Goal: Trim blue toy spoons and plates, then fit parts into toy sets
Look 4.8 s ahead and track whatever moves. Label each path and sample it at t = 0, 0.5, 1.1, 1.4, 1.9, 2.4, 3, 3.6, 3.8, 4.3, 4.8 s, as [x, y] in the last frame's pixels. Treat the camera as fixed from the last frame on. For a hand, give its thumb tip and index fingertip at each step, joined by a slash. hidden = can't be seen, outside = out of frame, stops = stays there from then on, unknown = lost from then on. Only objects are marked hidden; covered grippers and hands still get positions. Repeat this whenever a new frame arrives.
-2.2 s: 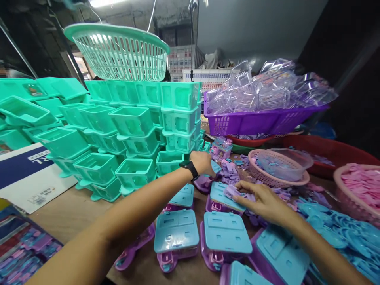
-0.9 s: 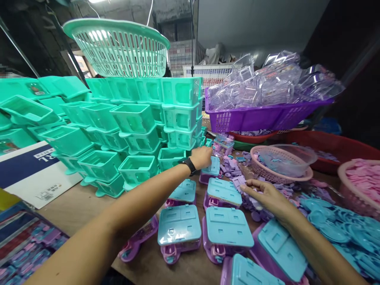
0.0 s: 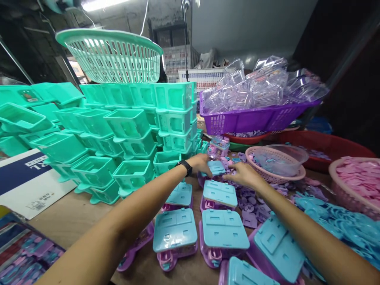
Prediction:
purple toy set with blue lid: [215, 170] [215, 162] [213, 156] [213, 159] [211, 166] [211, 170] stops
small lilac plastic part: hidden hidden hidden hidden hidden hidden hidden hidden [225, 167] [212, 162] [204, 158]
left hand: [211, 179]/[208, 171] [216, 167]/[204, 159] [215, 160]/[216, 161] [221, 162]/[220, 168] [198, 171]/[201, 168] [205, 178]/[203, 170] [202, 177]/[203, 171] [201, 176]/[204, 174] [218, 170]/[214, 174] [211, 163]/[208, 165] [197, 172]/[201, 166]
right hand: [222, 180]/[225, 175] [217, 173]/[223, 175] [219, 157]/[220, 161] [217, 169]/[215, 160] [220, 172]/[211, 160] [220, 177]/[207, 163] [219, 179]/[206, 164] unknown

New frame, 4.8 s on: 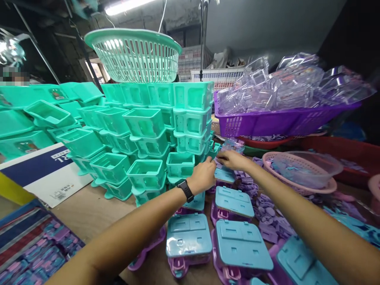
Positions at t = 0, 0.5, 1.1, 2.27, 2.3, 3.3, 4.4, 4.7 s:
small lilac plastic part: hidden hidden [220, 179] [183, 181] [183, 181] [186, 187] [193, 186] [192, 187]
left hand: [210, 175]/[214, 169] [210, 177]/[215, 174] [219, 154]/[229, 166] [172, 183]/[178, 169] [171, 185]/[179, 173] [170, 203]/[186, 191] [177, 206]/[193, 190] [189, 202]/[201, 193]
right hand: [216, 161]/[216, 164] [212, 164]/[209, 160] [228, 179]/[221, 170] [181, 185]/[184, 183] [182, 185]/[184, 183] [198, 182]/[194, 177] [248, 186]/[256, 194] [237, 186]/[252, 193]

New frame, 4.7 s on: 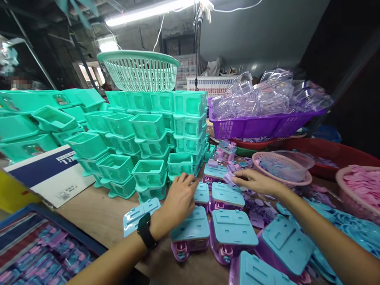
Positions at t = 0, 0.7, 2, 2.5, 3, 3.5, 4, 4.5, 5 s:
small lilac plastic part: [230, 177] [223, 183] hidden hidden hidden hidden [223, 183] stops
small lilac plastic part: hidden hidden hidden hidden [159, 189] [147, 196] [133, 197] [135, 208] [133, 209]
left hand: [188, 196]/[198, 188] [211, 195]/[222, 187] [218, 199]/[221, 195] unknown
right hand: [229, 180]/[242, 186] [219, 183]/[231, 187] unknown

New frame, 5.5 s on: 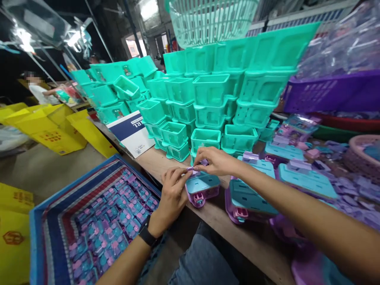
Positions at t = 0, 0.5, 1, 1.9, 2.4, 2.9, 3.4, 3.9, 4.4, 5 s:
small lilac plastic part: hidden hidden [244, 182] [255, 181] [244, 181] [245, 179] [244, 182] [246, 183] stops
small lilac plastic part: hidden hidden hidden hidden hidden hidden hidden [318, 206] [351, 206] [344, 194]
left hand: [182, 182]/[197, 171] [182, 187]/[196, 172] [239, 188]/[239, 174] [245, 187]/[259, 184] [231, 199]/[253, 187] [230, 196]/[252, 185] [230, 199]/[250, 188] [292, 209]/[301, 194] [342, 217]/[355, 201] [317, 202]/[359, 190]
right hand: [194, 169]/[193, 169] [195, 169]/[193, 169] [234, 151]/[215, 171] [255, 174]/[250, 184] [245, 179]/[242, 183] [242, 178]/[239, 180] [246, 180]/[240, 182] [312, 164]/[280, 169] [346, 174]/[308, 171] [353, 205]/[340, 201]

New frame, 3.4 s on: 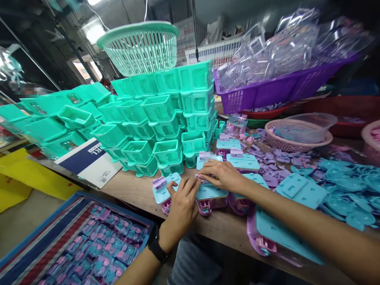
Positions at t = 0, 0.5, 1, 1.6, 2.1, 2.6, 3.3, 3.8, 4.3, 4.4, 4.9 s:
small lilac plastic part: hidden [241, 178] [251, 173] [250, 166] [244, 173] [242, 174] [241, 175] [239, 174] [235, 171] stops
left hand: [190, 197]/[203, 182] [225, 187]/[227, 174] [251, 181]/[252, 168] [238, 176]/[251, 161] [228, 195]/[246, 178] [226, 194]/[245, 178] [224, 195]/[245, 177] [226, 193]/[246, 178] [225, 185]/[243, 175] [225, 182]/[244, 174] [228, 185]/[244, 175]
right hand: [198, 176]/[197, 179] [231, 151]/[219, 160] [245, 153]/[232, 156] [253, 171]/[254, 171] [247, 178]/[244, 177] [243, 180]/[241, 178] [242, 174]/[240, 173] stops

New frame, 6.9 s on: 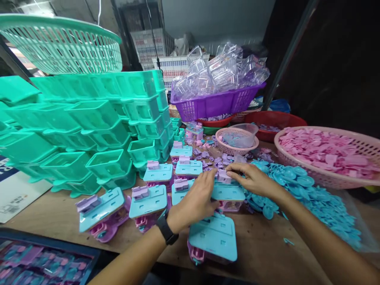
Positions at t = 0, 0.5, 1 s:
left hand: [215, 199]/[220, 171] [206, 197]/[222, 185] [205, 196]/[220, 185]
right hand: [226, 173]/[225, 177] [221, 174]/[216, 177] [221, 174]/[216, 178]

